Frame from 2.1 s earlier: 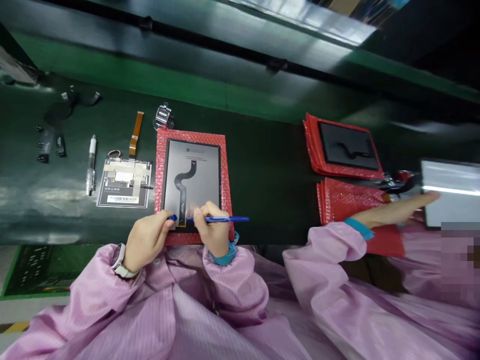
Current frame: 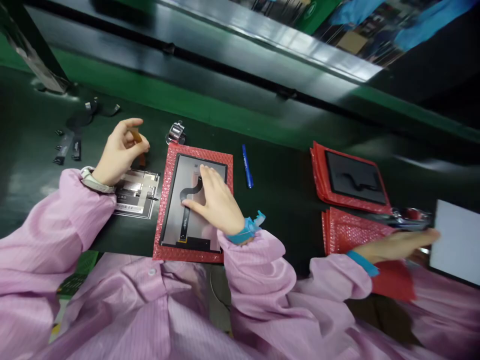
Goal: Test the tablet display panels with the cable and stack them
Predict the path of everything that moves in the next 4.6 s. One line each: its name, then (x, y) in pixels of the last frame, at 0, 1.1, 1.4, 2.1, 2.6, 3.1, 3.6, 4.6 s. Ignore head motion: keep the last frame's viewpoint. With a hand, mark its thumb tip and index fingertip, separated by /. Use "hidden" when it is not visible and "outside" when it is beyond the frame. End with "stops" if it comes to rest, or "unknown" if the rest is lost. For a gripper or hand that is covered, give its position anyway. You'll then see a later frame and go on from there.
orange flex test cable: (138, 140) (171, 175) (172, 182) (174, 190) (175, 190) (164, 183) (152, 175) (152, 175)
left hand: (150, 145)/(143, 129) (176, 177)/(167, 183) (175, 183)/(169, 189) (175, 188)/(170, 195) (177, 189)/(170, 195) (178, 189)/(172, 194) (146, 180)/(148, 171) (159, 235)/(172, 213)
right hand: (185, 196)/(199, 165) (202, 183)/(180, 189) (186, 193)/(187, 203) (183, 191)/(184, 200) (182, 192)/(183, 201) (180, 193)/(181, 200) (192, 186)/(182, 185) (215, 239)/(220, 223)

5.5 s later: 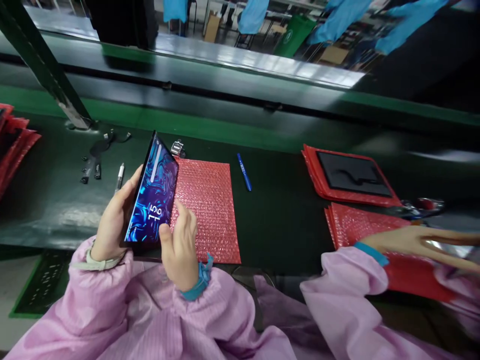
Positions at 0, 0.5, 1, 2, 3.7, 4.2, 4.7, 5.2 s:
tablet display panel with black ribbon: (154, 192) (151, 187) (162, 184) (180, 180) hidden hidden (179, 173) (182, 176)
clear protective film: hidden hidden hidden hidden (166, 293) (148, 257) (173, 164) (187, 168)
left hand: (131, 180)/(147, 164) (124, 194)/(130, 177) unknown
right hand: (161, 228)/(171, 201) (183, 218)/(188, 199) (193, 227)/(214, 191) (174, 217)/(181, 196) (224, 296)/(221, 301) (206, 288)/(203, 296) (205, 128)/(201, 137) (225, 130)/(218, 143)

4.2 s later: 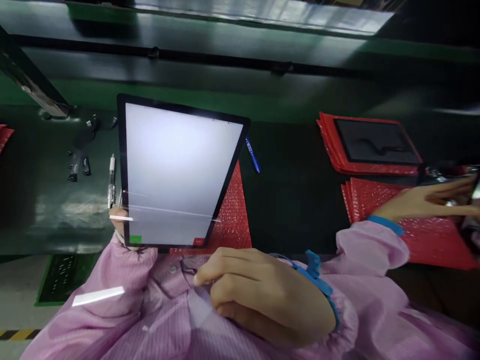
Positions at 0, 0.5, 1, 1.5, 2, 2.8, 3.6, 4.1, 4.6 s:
tablet display panel with black ribbon: hidden (175, 160) (180, 162) (177, 169) (175, 170) (235, 196) (237, 201) (222, 189) (208, 192)
clear protective film: (146, 270) (166, 152) (182, 155) (204, 198) (207, 195) hidden hidden hidden hidden
right hand: (217, 302)/(214, 311) (200, 101)/(197, 113) (227, 101)/(219, 119) (238, 170)/(249, 173) (227, 153)/(237, 151) (249, 136)/(235, 132) (256, 140)/(246, 134) (241, 158)/(241, 149) unknown

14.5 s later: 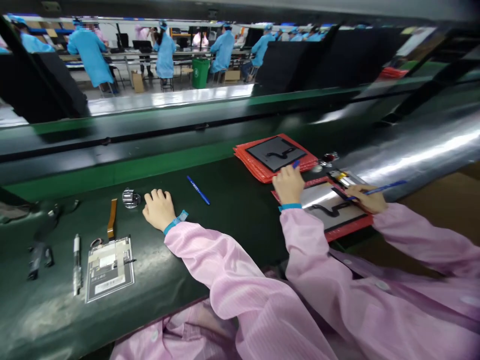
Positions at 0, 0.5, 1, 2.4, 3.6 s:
metal tally counter: (131, 198) (131, 198) (132, 209) (137, 213) (137, 214)

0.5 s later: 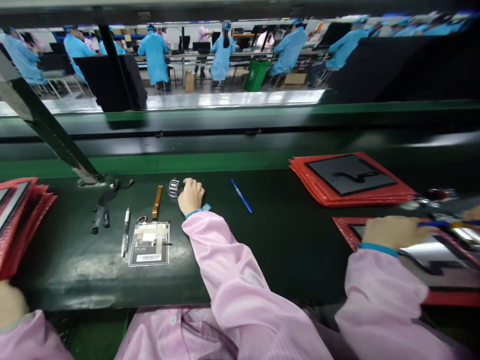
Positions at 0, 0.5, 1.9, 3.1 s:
metal tally counter: (175, 187) (173, 195) (176, 199) (176, 200)

